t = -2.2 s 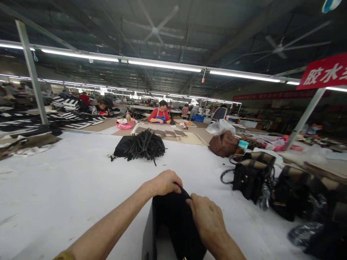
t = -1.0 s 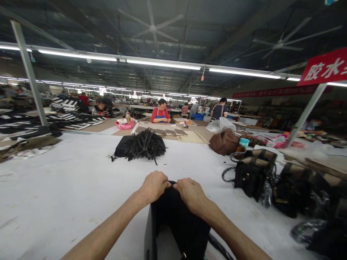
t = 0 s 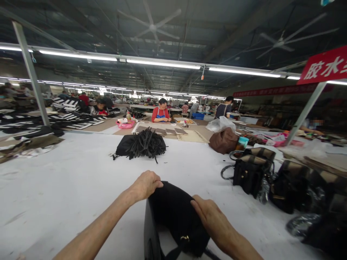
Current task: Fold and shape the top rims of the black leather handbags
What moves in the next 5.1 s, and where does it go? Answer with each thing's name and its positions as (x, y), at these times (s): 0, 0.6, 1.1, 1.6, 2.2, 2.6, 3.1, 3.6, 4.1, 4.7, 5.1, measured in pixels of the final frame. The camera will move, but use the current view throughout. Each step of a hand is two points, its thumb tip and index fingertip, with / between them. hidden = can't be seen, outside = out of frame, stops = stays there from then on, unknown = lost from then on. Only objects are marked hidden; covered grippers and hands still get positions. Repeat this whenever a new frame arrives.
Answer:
black leather handbag: (175, 220) (177, 215) (179, 201) (161, 212) (166, 209) (166, 219) (172, 216) (172, 215) (170, 216) (170, 215) (168, 213)
right hand: (194, 201)/(193, 212) (161, 240)/(166, 215) (203, 178)/(192, 181) unknown

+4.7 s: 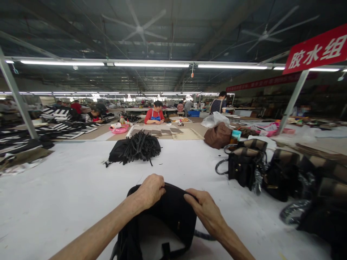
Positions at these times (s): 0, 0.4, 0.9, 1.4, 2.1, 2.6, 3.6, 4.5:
black leather handbag: (158, 220) (157, 219) (156, 220) (159, 216) (160, 216) (161, 214) (163, 215) (159, 216)
left hand: (163, 190)/(160, 195) (164, 189)/(162, 194) (161, 202)/(162, 200) (147, 200)/(151, 197) (143, 206)/(155, 193) (153, 190)/(154, 192) (158, 186)/(154, 191) (147, 189)/(153, 188)
right hand: (187, 194)/(186, 203) (179, 190)/(181, 195) (176, 188)/(178, 193) (179, 186)/(181, 193) (189, 187)/(190, 194) (191, 194)/(183, 184) (175, 182)/(177, 185) (170, 183)/(170, 187)

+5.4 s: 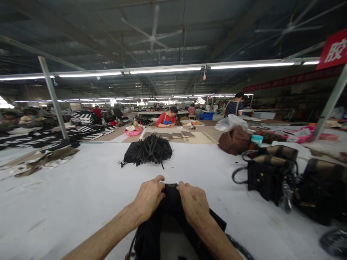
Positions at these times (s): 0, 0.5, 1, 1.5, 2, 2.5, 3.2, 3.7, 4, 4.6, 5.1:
left hand: (161, 193)/(163, 195) (164, 195)/(168, 193) (166, 193)/(172, 191) (164, 194)/(170, 198) (162, 197)/(169, 196) (171, 190)/(171, 193) (167, 188)/(169, 192) (166, 188)/(168, 190) (165, 188)/(167, 191) (163, 189)/(168, 181) (165, 204)/(171, 190)
right hand: (181, 187)/(182, 192) (180, 186)/(182, 191) (181, 186)/(182, 191) (181, 186)/(183, 189) (180, 186)/(182, 190) (180, 187)/(181, 191) (177, 190)/(180, 190) (175, 185)/(179, 192) (175, 186)/(178, 191) (171, 192)/(173, 191) (186, 191)/(189, 196)

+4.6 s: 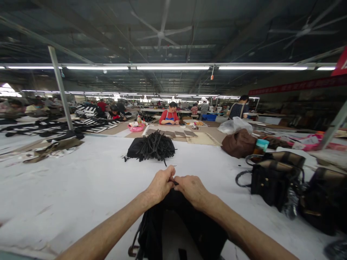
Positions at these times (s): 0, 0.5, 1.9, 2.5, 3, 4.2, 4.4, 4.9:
black leather handbag: (178, 221) (183, 223) (186, 226) stops
left hand: (169, 185)/(175, 178) (171, 200)/(177, 187) (179, 194)/(181, 186) (160, 218)/(164, 207) (167, 198)/(169, 203) (166, 194)/(166, 201) (169, 191)/(169, 198) (173, 192)/(172, 199)
right hand: (177, 189)/(179, 189) (192, 189)/(194, 195) (189, 191)/(187, 191) (184, 188)/(187, 194) (193, 197)/(199, 203) (187, 186)/(191, 195) (188, 188)/(190, 194) (187, 191)/(189, 196)

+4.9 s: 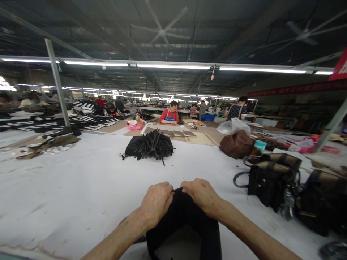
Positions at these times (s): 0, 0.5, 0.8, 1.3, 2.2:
left hand: (171, 192)/(170, 198) (171, 192)/(171, 199) (158, 186)/(160, 195) (160, 201)/(161, 203) (160, 197)/(162, 205)
right hand: (186, 191)/(187, 195) (177, 194)/(180, 198) (175, 192)/(180, 199) (175, 192)/(181, 200) (166, 195)/(172, 201)

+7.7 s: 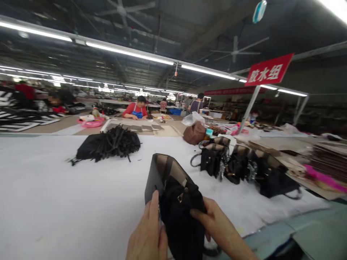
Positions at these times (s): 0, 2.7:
black leather handbag: (175, 206) (139, 207)
left hand: (158, 225)/(154, 194) (129, 183)/(136, 169)
right hand: (193, 211)/(189, 210) (162, 195)/(170, 181)

